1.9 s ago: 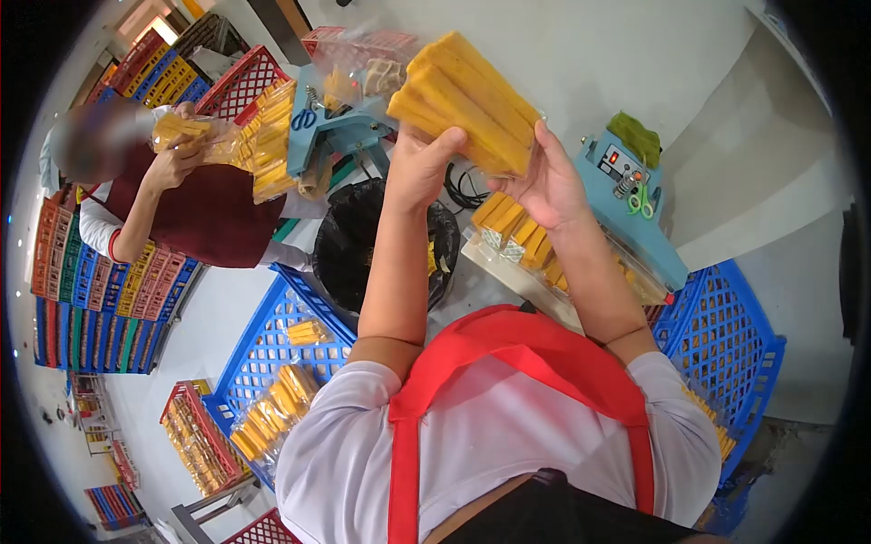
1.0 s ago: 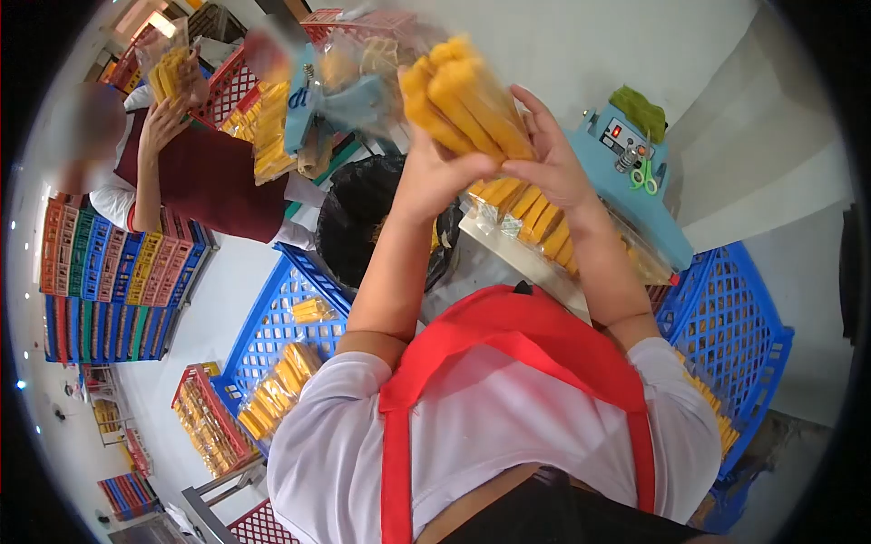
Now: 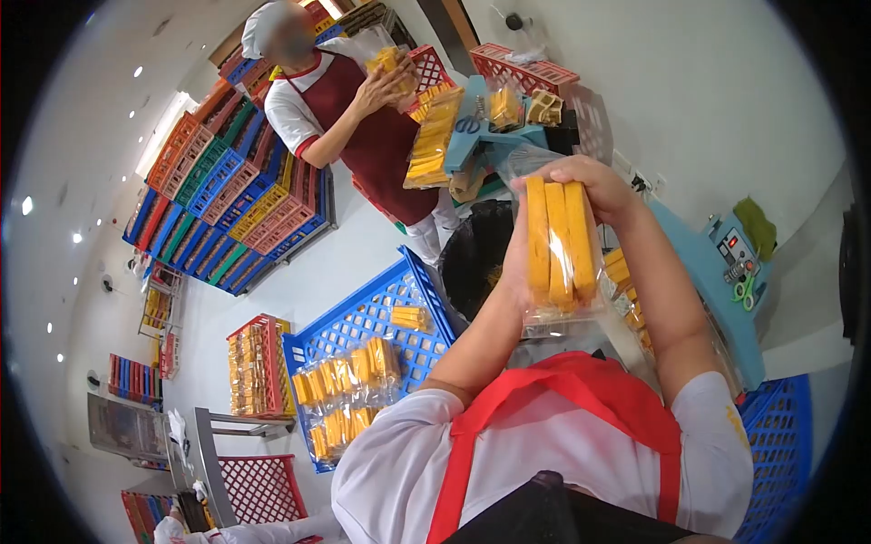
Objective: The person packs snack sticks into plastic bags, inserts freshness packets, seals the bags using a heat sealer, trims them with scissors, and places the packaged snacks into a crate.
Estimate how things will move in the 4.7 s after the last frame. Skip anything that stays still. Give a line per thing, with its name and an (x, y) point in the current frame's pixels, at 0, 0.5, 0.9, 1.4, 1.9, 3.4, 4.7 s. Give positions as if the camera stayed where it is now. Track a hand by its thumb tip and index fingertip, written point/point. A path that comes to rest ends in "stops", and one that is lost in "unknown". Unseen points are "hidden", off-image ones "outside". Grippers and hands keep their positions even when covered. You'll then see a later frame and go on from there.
clear bag of yellow snack sticks: (559, 242) (541, 199) (572, 190) (578, 206) (681, 239) (783, 322) (770, 346)
left hand: (527, 198)/(573, 201) (493, 175)/(527, 159) (532, 169)/(541, 147) (548, 196)/(584, 188) (675, 233)/(671, 190) (777, 333)/(779, 294) (788, 308)/(784, 311)
right hand: (556, 177)/(526, 185) (575, 158)/(547, 151) (595, 162)/(571, 151) (586, 160)/(572, 159) (704, 234)/(697, 201) (784, 333)/(797, 314) (801, 320)/(801, 314)

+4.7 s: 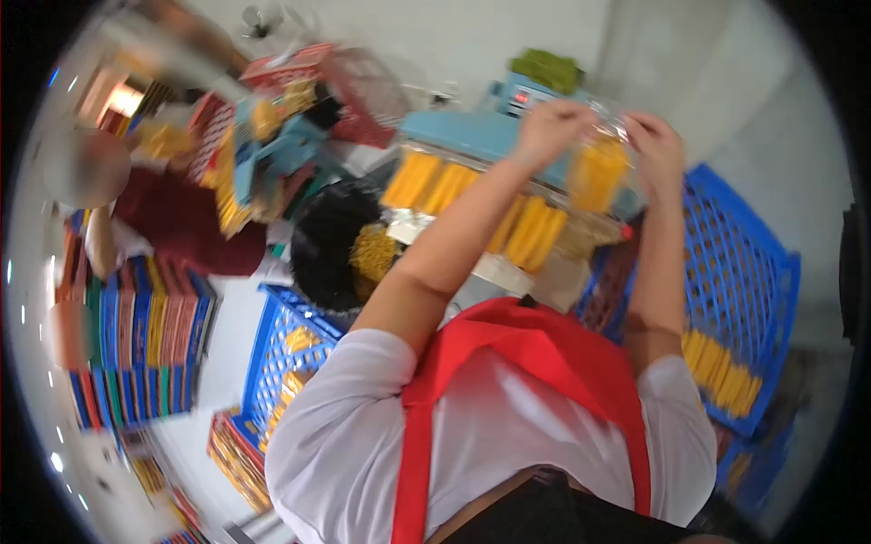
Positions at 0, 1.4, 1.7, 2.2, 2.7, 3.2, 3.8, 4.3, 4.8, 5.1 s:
clear bag of yellow snack sticks: (599, 169) (630, 198) (602, 263) (592, 285) (596, 277) (594, 259) (581, 252) (581, 250) (580, 256) (584, 260)
left hand: (593, 118)/(592, 125) (629, 172)/(638, 167) (616, 236)/(620, 235) (606, 257)/(610, 255) (612, 245)/(606, 236) (601, 238)/(595, 221) (427, 263)/(427, 246) (401, 253)/(404, 237) (430, 216)/(435, 201) (481, 247)/(495, 219)
right hand: (627, 121)/(624, 115) (659, 174)/(667, 143) (620, 246)/(620, 230) (620, 264)/(615, 263) (627, 247)/(623, 251) (605, 250)/(606, 240) (599, 241)/(596, 234) (601, 241)/(597, 233) (601, 245)/(599, 240) (612, 214)/(621, 218)

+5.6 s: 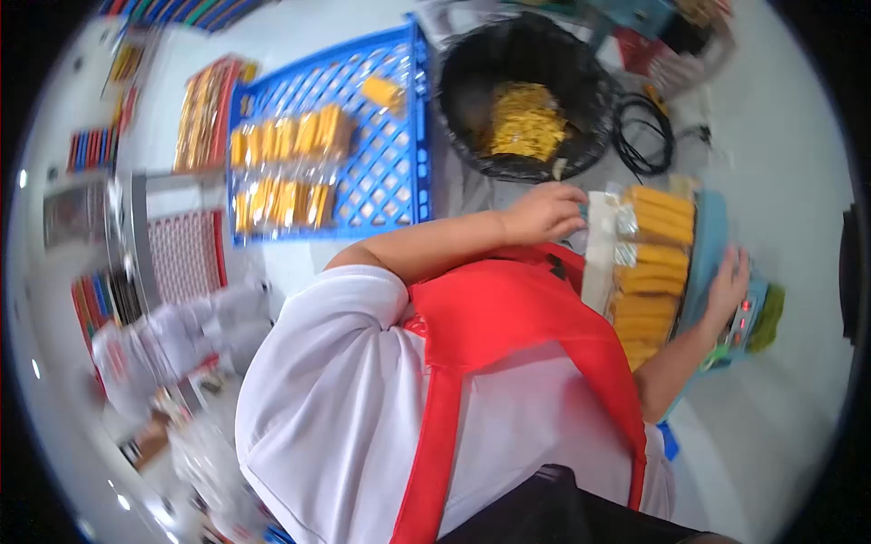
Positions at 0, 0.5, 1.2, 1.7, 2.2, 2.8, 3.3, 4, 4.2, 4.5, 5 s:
clear bag of yellow snack sticks: hidden hidden hidden (316, 153) (594, 67) outside (607, 33) (629, 51) (587, 37) (600, 84) (585, 84)
left hand: (578, 228)/(572, 221) (402, 208)/(399, 218) (334, 150)/(341, 154) (291, 118)/(294, 117) outside (606, 38)/outside (613, 60)/outside (579, 75)/outside (529, 37)/outside (543, 51)/(573, 7) (512, 58)/outside
right hand: (731, 249)/(739, 247) (724, 237)/(726, 251) (725, 226)/(727, 253) (729, 232)/(730, 252) (649, 105)/(584, 80) (690, 83)/(647, 37) (635, 95)/(600, 65) (630, 112)/(646, 77) (792, 199)/(807, 175) (689, 184)/(698, 128) (717, 212)/(732, 176)

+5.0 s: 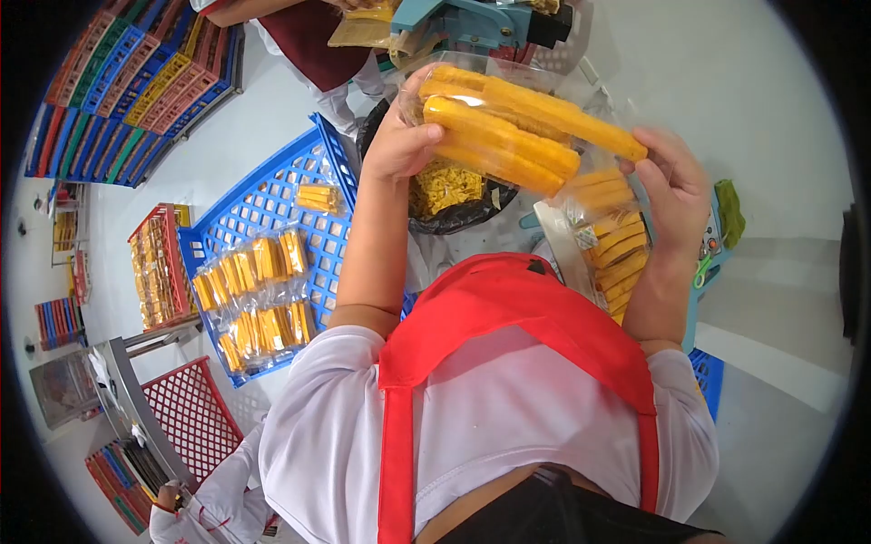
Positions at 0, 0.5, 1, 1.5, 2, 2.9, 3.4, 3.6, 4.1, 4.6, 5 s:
clear bag of yellow snack sticks: (501, 128) (508, 110) (495, 124) (487, 129) (558, 121) (542, 103) (528, 114) (539, 125) (535, 111) (502, 127) (490, 144)
green-handled scissors: (702, 269) (702, 269) (702, 269) (702, 269) (702, 269) (702, 269) (704, 265) (705, 264) (707, 260) (733, 246) (682, 173)
left hand: (440, 130)/(445, 68) (458, 108)/(473, 66) (434, 117)/(447, 68) (432, 124)/(437, 68) (464, 102)/(483, 104) (535, 134)/(525, 69) (518, 145)/(522, 101) (530, 145)/(539, 110) (522, 127)/(535, 85) (469, 138)/(507, 105) (447, 159)/(502, 122)
right hand: (633, 166)/(630, 135) (634, 152)/(618, 114) (575, 127)/(557, 94) (558, 140)/(555, 113) (570, 72)/(575, 74) (565, 106)/(587, 56) (710, 247)/(727, 260) (711, 251)/(708, 257) (694, 262)/(706, 254) (728, 246)/(739, 218) (697, 209)/(682, 159)

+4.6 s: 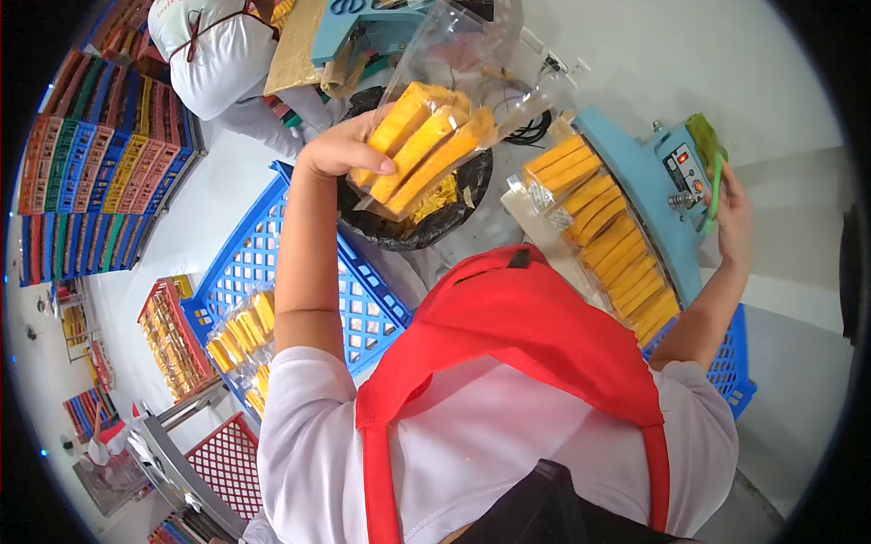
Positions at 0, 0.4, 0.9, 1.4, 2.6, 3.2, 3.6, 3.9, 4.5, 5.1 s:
clear bag of yellow snack sticks: (425, 144) (410, 170) (403, 180) (401, 185) (387, 193) (356, 174) (337, 177) (323, 163) (391, 112) (399, 100)
green-handled scissors: (713, 193) (622, 136) (579, 143) (585, 144) (519, 171) (525, 142) (577, 127) (587, 105) (692, 222) (680, 232)
left hand: (390, 169)/(427, 117) (367, 203)/(420, 140) (362, 214)/(416, 156) (359, 218)/(420, 161) (354, 224)/(415, 156) (327, 211)/(376, 146) (296, 220)/(336, 143) (295, 220)/(319, 134) (311, 124)/(329, 83) (441, 162)/(394, 88)
right hand: (709, 192)/(716, 157) (657, 170)/(626, 117) (641, 177)/(595, 123) (667, 185)/(627, 136) (573, 205)/(546, 166) (567, 170)/(542, 137) (597, 164)/(580, 130) (597, 125)/(591, 96) (686, 232)/(700, 223) (654, 152)/(639, 127)

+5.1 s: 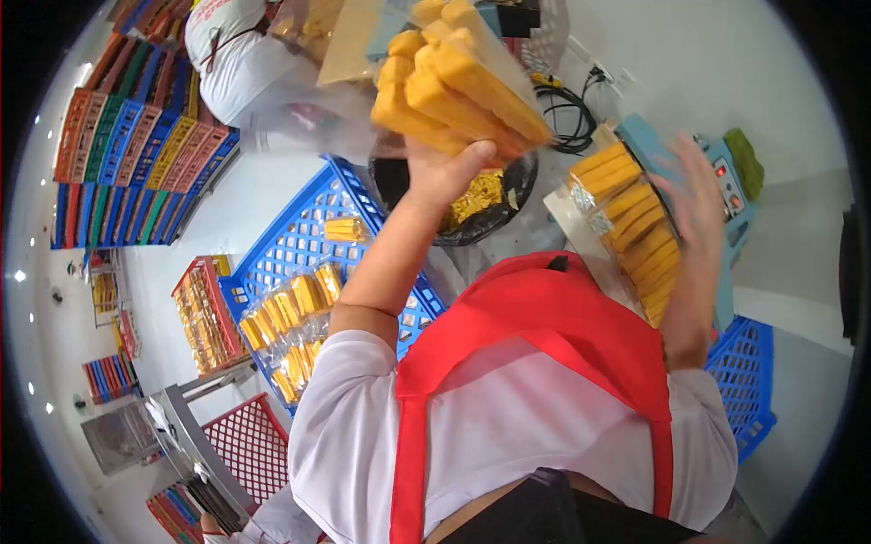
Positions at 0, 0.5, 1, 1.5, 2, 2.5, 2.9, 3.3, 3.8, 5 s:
clear bag of yellow snack sticks: (452, 92) (430, 93) (437, 79) (469, 90) (491, 86) (478, 104) (463, 162) (474, 169) (436, 191) (448, 168)
left hand: (488, 150)/(447, 82) (381, 118)/(421, 58) (372, 92)/(408, 50) (472, 109)/(416, 44) (476, 115)/(430, 46) (483, 160)/(382, 58) (414, 152)/(451, 122) (443, 170)/(475, 149) (419, 187)/(441, 169) (363, 185)/(370, 164)
right hand: (689, 158)/(675, 134) (569, 80)/(507, 91) (559, 85)/(511, 78) (537, 109)/(495, 100) (530, 125)/(512, 91) (530, 114)/(481, 109) (494, 134)/(477, 64) (450, 125)/(428, 144) (424, 136)/(409, 163) (449, 103)/(426, 115)

